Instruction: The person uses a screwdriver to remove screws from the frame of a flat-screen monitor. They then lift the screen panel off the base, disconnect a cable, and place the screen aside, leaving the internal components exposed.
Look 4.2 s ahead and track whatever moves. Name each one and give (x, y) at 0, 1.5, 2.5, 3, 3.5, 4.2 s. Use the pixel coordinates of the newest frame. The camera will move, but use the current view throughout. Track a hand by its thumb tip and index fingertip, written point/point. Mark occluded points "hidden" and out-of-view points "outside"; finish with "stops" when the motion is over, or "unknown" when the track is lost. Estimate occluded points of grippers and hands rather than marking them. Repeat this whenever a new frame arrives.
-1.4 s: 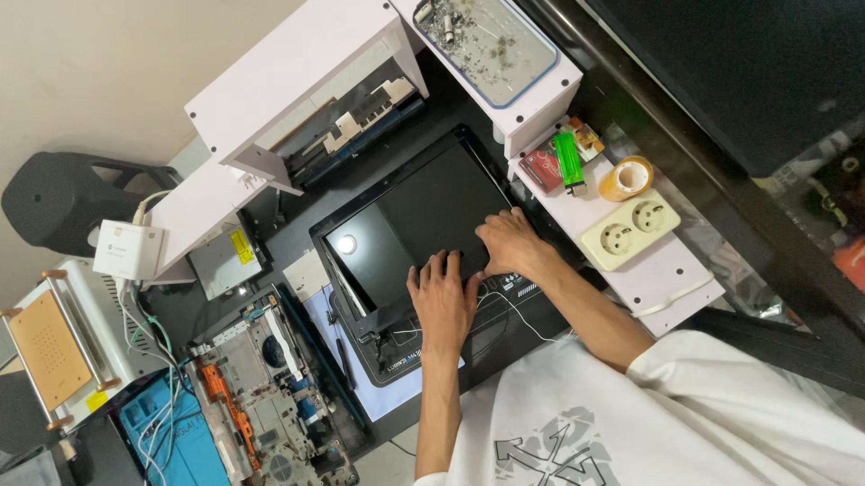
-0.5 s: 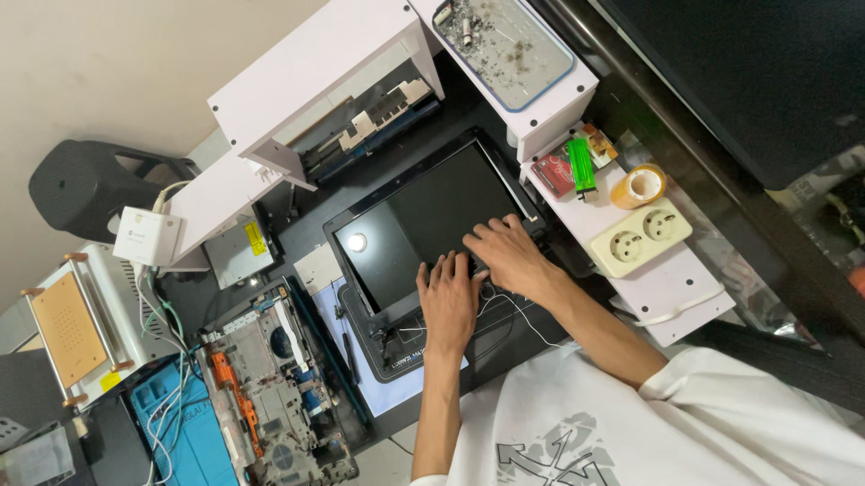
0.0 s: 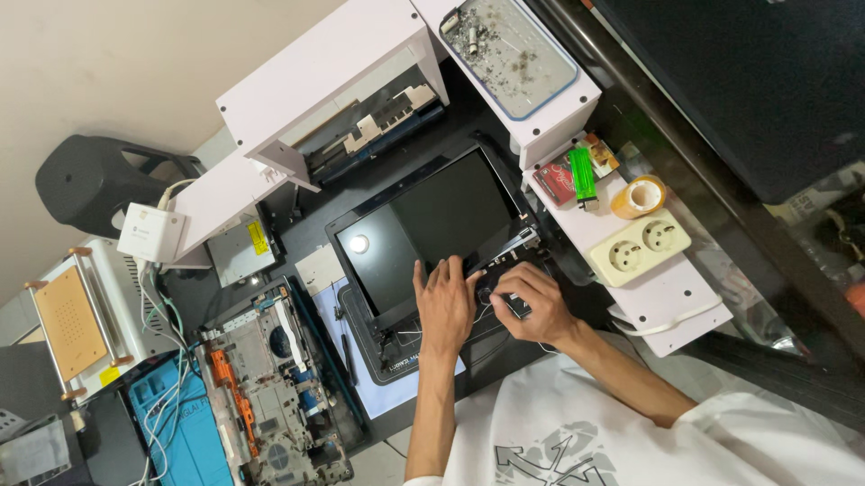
black plastic screen bezel: (432, 235) (354, 261) (241, 399) (257, 390) stops
left hand: (476, 272)/(460, 272) (288, 376)/(261, 366) outside outside (385, 332)/(374, 317) (419, 317)/(411, 306)
right hand: (492, 294)/(497, 288) (478, 253)/(460, 246) (229, 314)/(221, 297) (303, 266)/(297, 258) (427, 317)/(416, 300) (480, 290)/(474, 276)

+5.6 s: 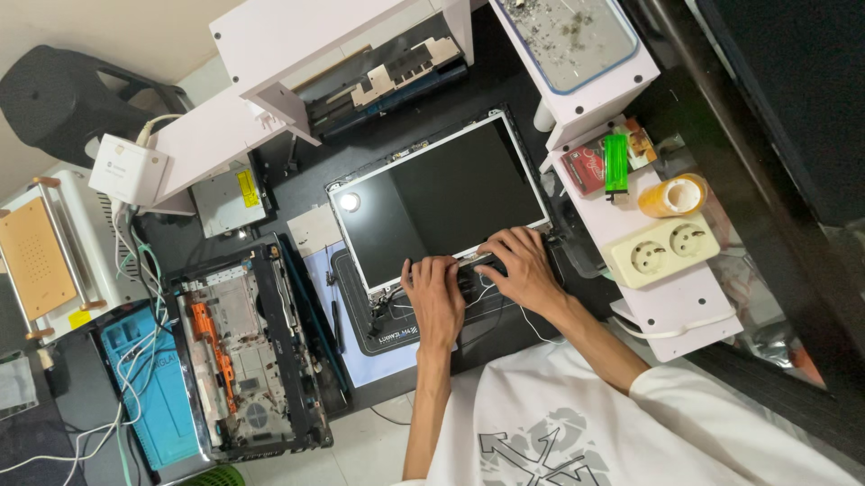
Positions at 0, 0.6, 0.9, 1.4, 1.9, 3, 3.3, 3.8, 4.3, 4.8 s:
thin white antenna wire: (489, 288) (489, 288) (489, 288) (489, 288) (489, 288) (471, 312) (458, 319) (299, 405) (386, 401) (498, 308)
left hand: (452, 266)/(454, 262) (451, 264)/(450, 260) (448, 267)/(447, 259) (395, 288)/(392, 284) (370, 283)/(367, 286) (471, 317)/(463, 312) (437, 336)/(427, 338) (314, 368)/(317, 362) (412, 369)/(418, 357) (398, 351)/(399, 328)
right hand: (479, 270)/(482, 252) (477, 268)/(481, 253) (461, 262)/(463, 253) (460, 260)/(464, 253) (459, 263)/(462, 255) (487, 316)/(490, 309) (493, 312)/(501, 305) (478, 306)/(490, 305) (399, 315)/(387, 298) (396, 303)/(400, 299)

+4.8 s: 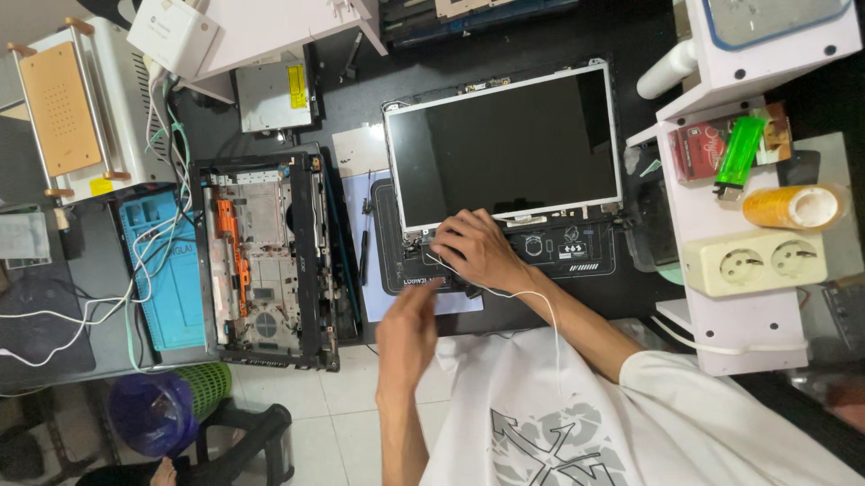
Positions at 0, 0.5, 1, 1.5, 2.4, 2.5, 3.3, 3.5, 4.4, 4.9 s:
black precision screwdriver: (364, 250) (372, 242) (367, 253) (369, 257) (377, 252) (379, 251) (419, 233) (420, 231) (412, 238) (421, 240)
left hand: (430, 301)/(436, 278) (372, 249)/(364, 250) (351, 263)/(347, 262) (355, 263)/(351, 263) (359, 259)/(354, 258) (362, 259)/(358, 257) (399, 231)/(382, 242) (402, 237)/(394, 226) (383, 246)/(389, 229) (391, 248)/(397, 224)
right hand: (436, 252)/(439, 248) (437, 255)/(437, 245) (432, 246)/(430, 233) (432, 245)/(431, 233) (431, 246)/(430, 232) (431, 246)/(431, 232) (429, 248)/(428, 237) stops

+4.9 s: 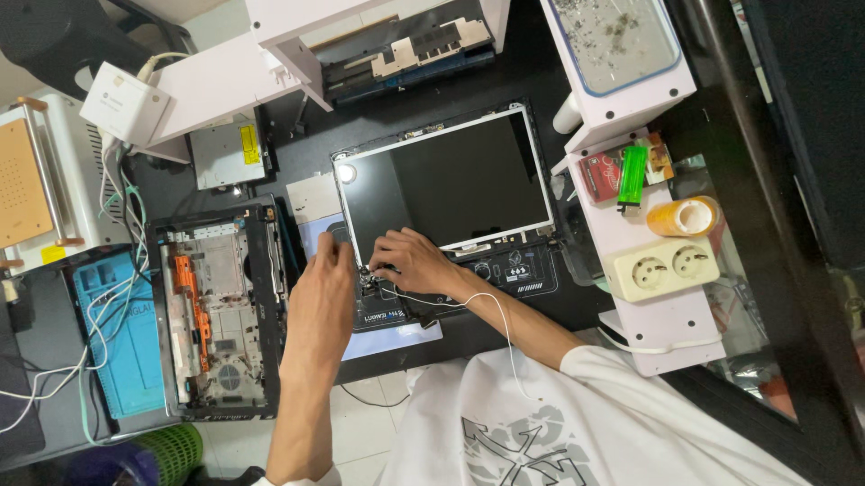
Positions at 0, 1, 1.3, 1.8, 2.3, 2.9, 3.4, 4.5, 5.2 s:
black precision screwdriver: (354, 273) (345, 276) (346, 277) (343, 273) (333, 276) (333, 285) (319, 293) (331, 288) (337, 280)
left hand: (339, 282)/(342, 260) (328, 284)/(336, 269) (328, 283)/(333, 268) (340, 273)/(328, 275) (326, 276)/(312, 284) (327, 286)/(313, 299) (311, 293)/(301, 304) (327, 291)/(312, 307) (328, 280)/(320, 278)
right hand: (379, 276)/(378, 271) (378, 276)/(379, 271) (378, 276)/(379, 271) (383, 274)/(378, 271) (378, 273)/(378, 268) (367, 267)/(354, 264) (375, 282)/(368, 276) stops

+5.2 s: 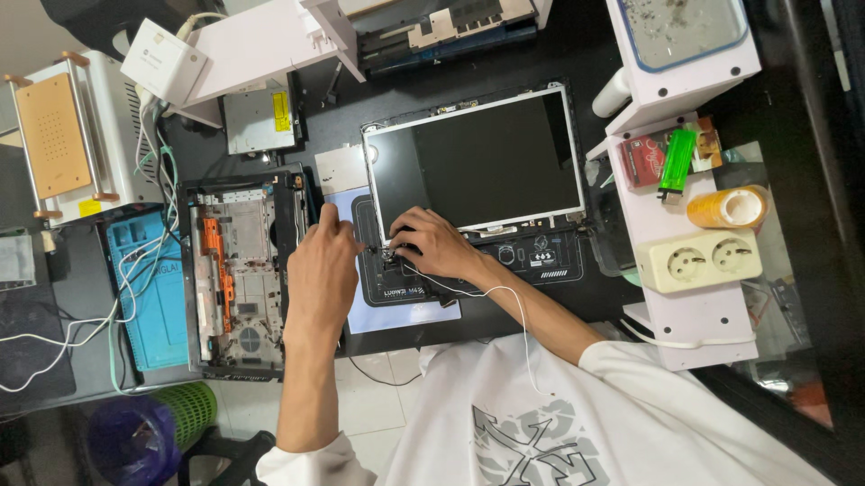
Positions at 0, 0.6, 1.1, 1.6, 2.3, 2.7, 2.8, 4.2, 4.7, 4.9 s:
left hand: (353, 247)/(346, 245) (341, 252)/(347, 235) (345, 251)/(346, 237) (360, 250)/(347, 241) (348, 252)/(354, 238) (350, 250)/(350, 233) (344, 253)/(349, 238) (361, 252)/(343, 241) (347, 249)/(331, 260) (336, 250)/(320, 259)

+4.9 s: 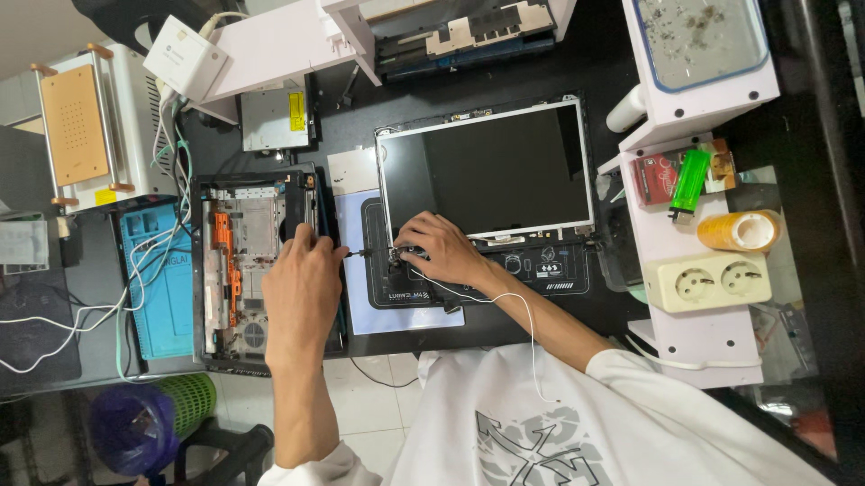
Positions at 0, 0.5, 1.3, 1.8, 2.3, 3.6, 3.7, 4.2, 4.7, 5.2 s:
black precision screwdriver: (354, 252) (347, 256) (348, 172) (348, 126) (359, 110) (355, 104) (357, 105) (372, 106) stops
left hand: (344, 249)/(328, 257) (336, 254)/(321, 268) (331, 176)/(327, 174) (335, 125)/(328, 128) (338, 108)/(348, 102) (328, 90)/(331, 75) (339, 92)/(336, 76) (350, 75)/(358, 65) stops
right hand: (405, 259)/(402, 247) (408, 237)/(408, 235) (407, 232)/(413, 173) (408, 263)/(397, 235) (409, 263)/(397, 237) (407, 255)/(402, 237) (407, 256)/(402, 238) (408, 262)/(403, 242) stops

